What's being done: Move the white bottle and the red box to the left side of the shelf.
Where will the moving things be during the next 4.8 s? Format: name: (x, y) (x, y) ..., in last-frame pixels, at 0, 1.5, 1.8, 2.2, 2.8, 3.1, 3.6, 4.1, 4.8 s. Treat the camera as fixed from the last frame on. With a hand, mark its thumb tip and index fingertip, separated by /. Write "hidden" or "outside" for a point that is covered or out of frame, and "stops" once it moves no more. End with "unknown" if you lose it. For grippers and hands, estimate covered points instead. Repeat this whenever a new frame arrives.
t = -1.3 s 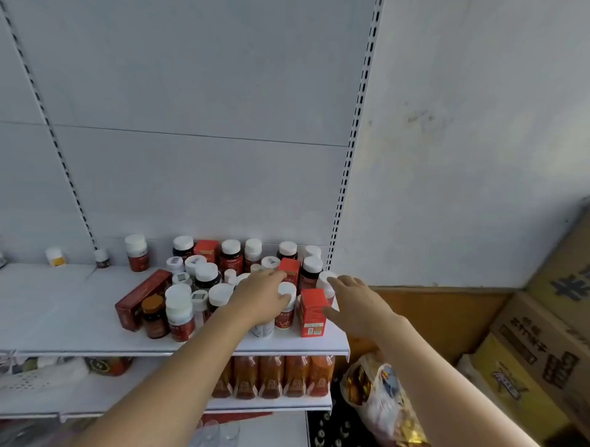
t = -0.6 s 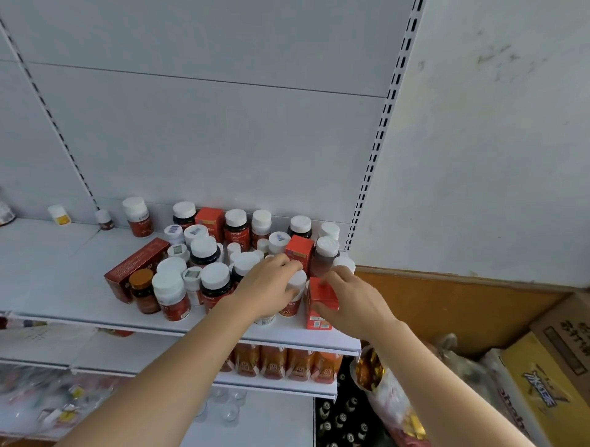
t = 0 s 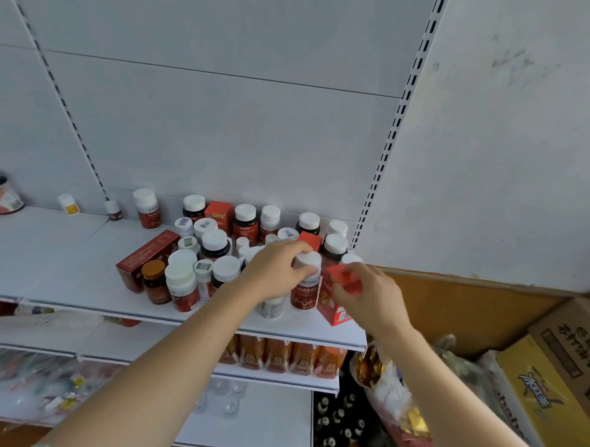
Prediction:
white bottle with red label: (306, 281) (22, 248) (74, 220) (129, 209) (156, 205) stops
small red box with yellow cartoon: (338, 295) (62, 254) (99, 213) (134, 199) (151, 207) (153, 202) (155, 201) (137, 194) outside
left hand: (314, 266)/(312, 248) (28, 230)/(34, 209) (79, 206)/(85, 191) (132, 198)/(138, 190) (160, 198)/(166, 188) (164, 201)/(168, 192) (160, 200)/(164, 194) (127, 186)/(131, 174) outside
right hand: (335, 284)/(340, 273) (59, 247)/(64, 222) (96, 204)/(100, 183) (134, 193)/(136, 175) (147, 203)/(149, 185) (151, 198)/(151, 182) (154, 196)/(153, 181) (135, 188)/(133, 172) outside

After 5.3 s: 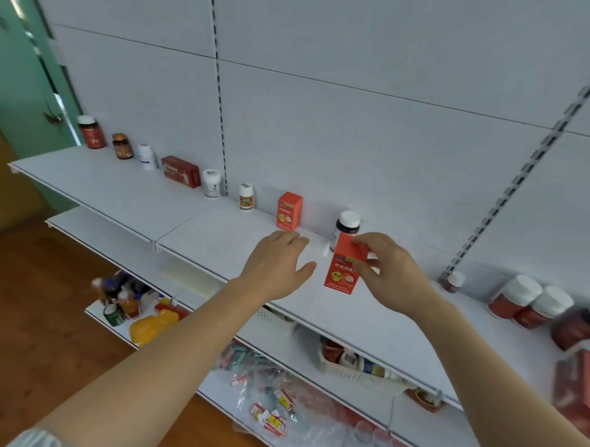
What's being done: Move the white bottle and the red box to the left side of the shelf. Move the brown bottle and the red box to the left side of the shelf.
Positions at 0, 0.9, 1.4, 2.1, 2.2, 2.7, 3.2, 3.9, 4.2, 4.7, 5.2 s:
small red box with yellow cartoon: (346, 265) (309, 223) (308, 220) stops
long dark red box: (573, 387) (573, 387) (573, 387) (573, 387) (573, 387) (573, 387) (573, 387) outside outside (560, 373) (461, 345)
brown bottle with orange cap: outside outside outside outside outside outside outside outside outside outside (532, 361)
left hand: (313, 260)/(305, 235) (276, 211)/(277, 200) (277, 207)/(279, 199) (283, 206)/(285, 197) (288, 207)/(289, 196) (368, 253)/(373, 233) (566, 423)/(564, 379) outside outside (562, 359)/(570, 352) (464, 328)/(463, 314)
right hand: (357, 262)/(352, 240) (311, 218)/(312, 204) (309, 219)/(312, 208) (308, 218)/(315, 207) (310, 217)/(320, 208) (382, 273)/(408, 258) outside outside outside outside (545, 342)/(540, 322)

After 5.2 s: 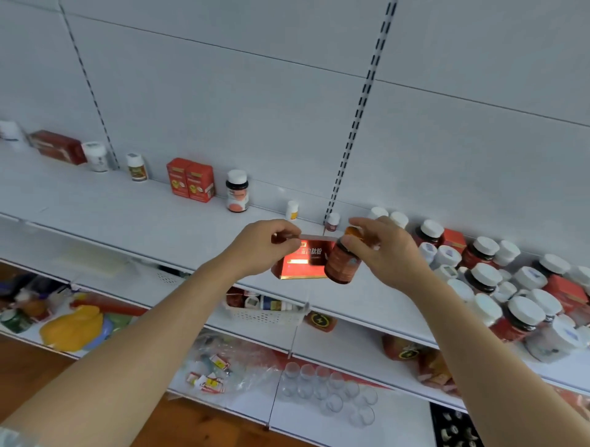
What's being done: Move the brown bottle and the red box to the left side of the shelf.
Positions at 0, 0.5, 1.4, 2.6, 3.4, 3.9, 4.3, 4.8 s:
long dark red box: (304, 258) (238, 236) (60, 183) (38, 149) (37, 147) (29, 142) stops
brown bottle with orange cap: (345, 256) (272, 237) (100, 180) (49, 144) (33, 143) (31, 139) outside outside
left hand: (297, 241)/(301, 232) (229, 226)/(233, 216) (35, 179)/(48, 166) (20, 144)/(35, 140) (25, 147)/(30, 143) (5, 130)/(12, 124) outside outside
right hand: (345, 237)/(346, 226) (265, 215)/(271, 206) (87, 167)/(87, 152) (31, 128)/(40, 122) (14, 128)/(20, 121) (8, 123)/(17, 116) outside outside

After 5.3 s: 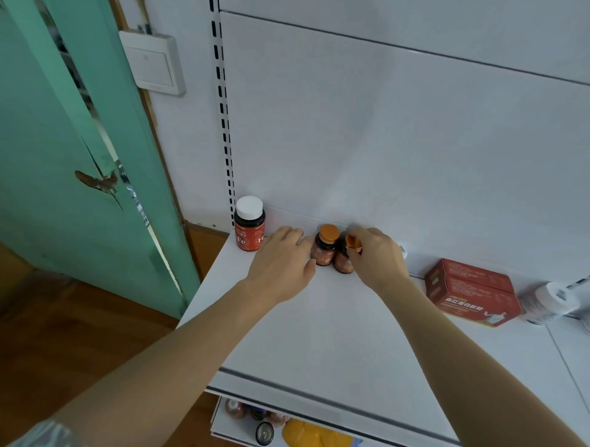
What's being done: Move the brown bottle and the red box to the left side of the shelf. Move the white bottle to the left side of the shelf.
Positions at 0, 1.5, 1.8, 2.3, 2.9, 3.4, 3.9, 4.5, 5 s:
left hand: (312, 256)/(306, 241) outside outside outside outside outside outside outside outside
right hand: (356, 247)/(349, 238) outside outside outside outside outside outside outside outside

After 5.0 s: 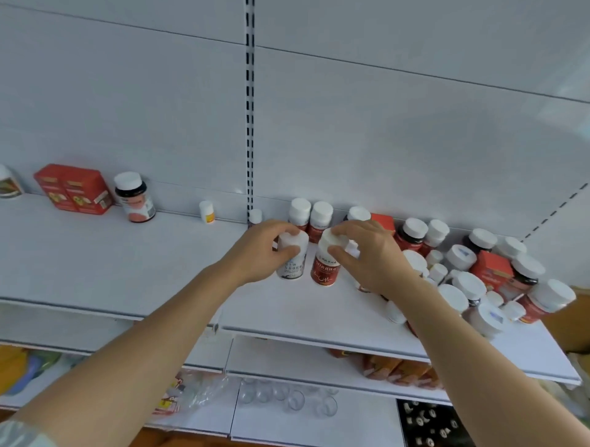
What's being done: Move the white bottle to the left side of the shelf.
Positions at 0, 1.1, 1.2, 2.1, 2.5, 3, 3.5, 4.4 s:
wide white bottle: (292, 254) (265, 238) (265, 237) (219, 236) (126, 237) outside outside outside
white bottle with red label: (327, 258) (293, 234) stops
left hand: (297, 247)/(299, 232) (265, 234)/(268, 218) (265, 233)/(267, 217) (224, 235)/(219, 207) (113, 225)/(115, 209) outside outside outside
right hand: (335, 248)/(334, 231) (303, 227)/(299, 217) (302, 228)/(298, 218) (224, 240)/(221, 220) (130, 242)/(132, 222) outside outside outside

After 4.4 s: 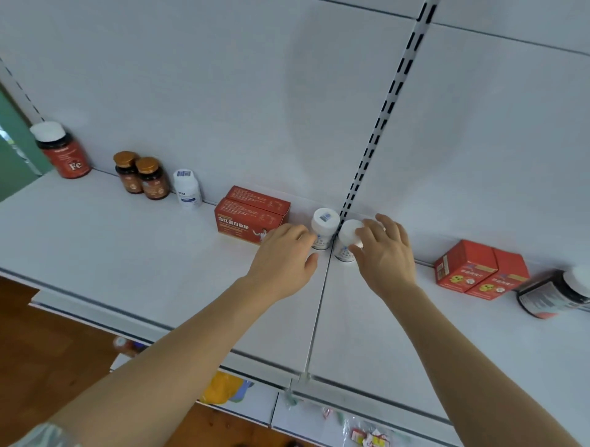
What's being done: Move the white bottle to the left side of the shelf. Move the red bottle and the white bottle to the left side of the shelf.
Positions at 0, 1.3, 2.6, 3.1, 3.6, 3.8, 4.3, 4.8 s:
left hand: (312, 253)/(308, 241) (498, 323)/(483, 291) outside outside outside outside outside outside
right hand: (357, 249)/(365, 240) (530, 360)/(557, 329) outside outside outside outside outside outside

